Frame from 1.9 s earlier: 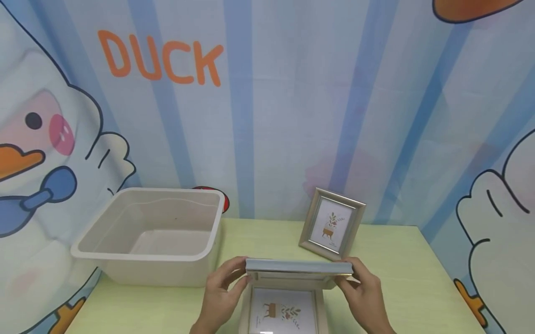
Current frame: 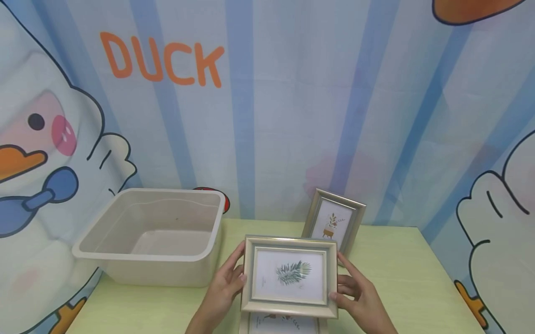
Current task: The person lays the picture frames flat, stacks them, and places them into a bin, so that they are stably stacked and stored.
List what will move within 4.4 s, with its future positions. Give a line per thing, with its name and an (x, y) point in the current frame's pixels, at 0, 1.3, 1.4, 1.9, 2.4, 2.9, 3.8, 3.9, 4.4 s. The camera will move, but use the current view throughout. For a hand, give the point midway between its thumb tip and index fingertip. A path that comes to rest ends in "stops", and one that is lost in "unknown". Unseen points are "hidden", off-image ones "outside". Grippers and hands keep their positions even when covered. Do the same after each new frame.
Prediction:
champagne picture frame with green leaf print: (290, 276) (286, 302) stops
left hand: (248, 250) (250, 281) (250, 282) (248, 286) (247, 286) (246, 269) (275, 225) (279, 223) (289, 218)
right hand: (327, 263) (322, 288) (321, 289) (319, 292) (319, 292) (329, 273) (354, 218) (355, 214) (350, 203)

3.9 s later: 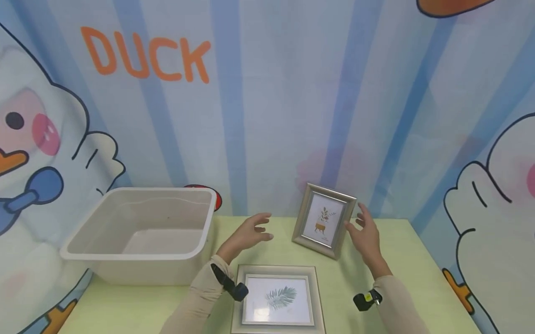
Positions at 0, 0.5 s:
left hand: (271, 219) (282, 213)
right hand: (346, 208) (341, 197)

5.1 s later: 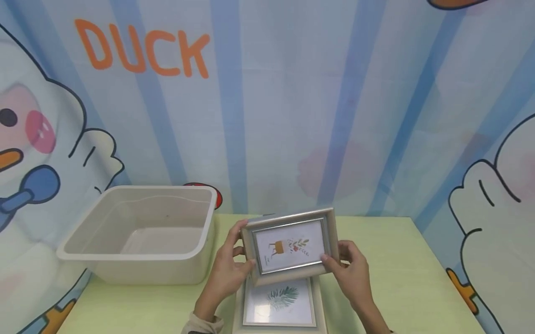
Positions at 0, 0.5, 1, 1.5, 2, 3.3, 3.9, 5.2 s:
silver picture frame with deer print: (290, 246) (293, 249) (295, 252) (293, 256) (292, 260) (290, 276) (292, 277) (290, 259)
left hand: (252, 236) (254, 236) (259, 242) (255, 244) (253, 241) (260, 267) (258, 269) (250, 247)
right hand: (321, 242) (322, 240) (320, 232) (318, 240) (318, 251) (319, 261) (322, 261) (316, 251)

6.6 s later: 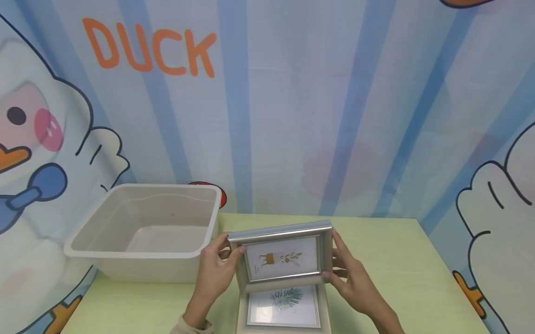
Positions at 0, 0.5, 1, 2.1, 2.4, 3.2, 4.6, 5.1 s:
silver picture frame with deer print: (282, 256) (284, 258) (287, 259) (288, 272) (286, 282) (285, 292) stops
left hand: (246, 236) (246, 231) (242, 231) (244, 256) (244, 263) (246, 270) stops
right hand: (322, 243) (322, 247) (322, 248) (324, 259) (321, 268) (317, 277) (315, 274) (285, 283)

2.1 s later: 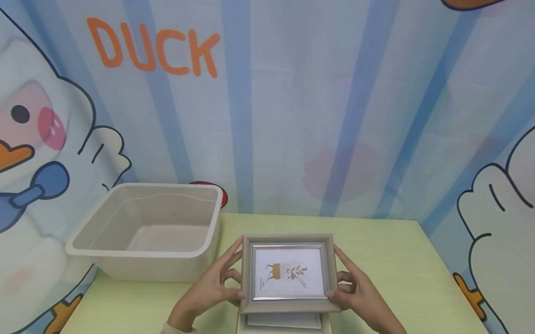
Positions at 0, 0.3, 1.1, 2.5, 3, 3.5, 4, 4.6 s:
silver picture frame with deer print: (288, 273) (287, 283) (286, 292) stops
left hand: (245, 257) (244, 263) (247, 270) (248, 273) (248, 272) (248, 272) (244, 272) (181, 261)
right hand: (325, 260) (322, 269) (318, 278) (316, 275) (286, 284) (282, 293) stops

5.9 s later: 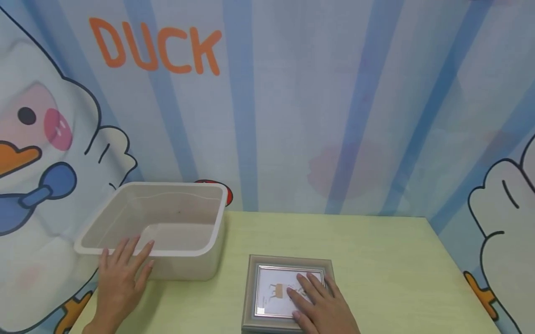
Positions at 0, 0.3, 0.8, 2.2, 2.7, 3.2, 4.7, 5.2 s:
white plastic bin: (156, 228) (156, 228) (163, 226) (234, 215) (257, 215) (266, 215) (285, 216) (289, 217)
left hand: (163, 244) (163, 244) (170, 241) (234, 236) (251, 237) (258, 238) (252, 240) (255, 242)

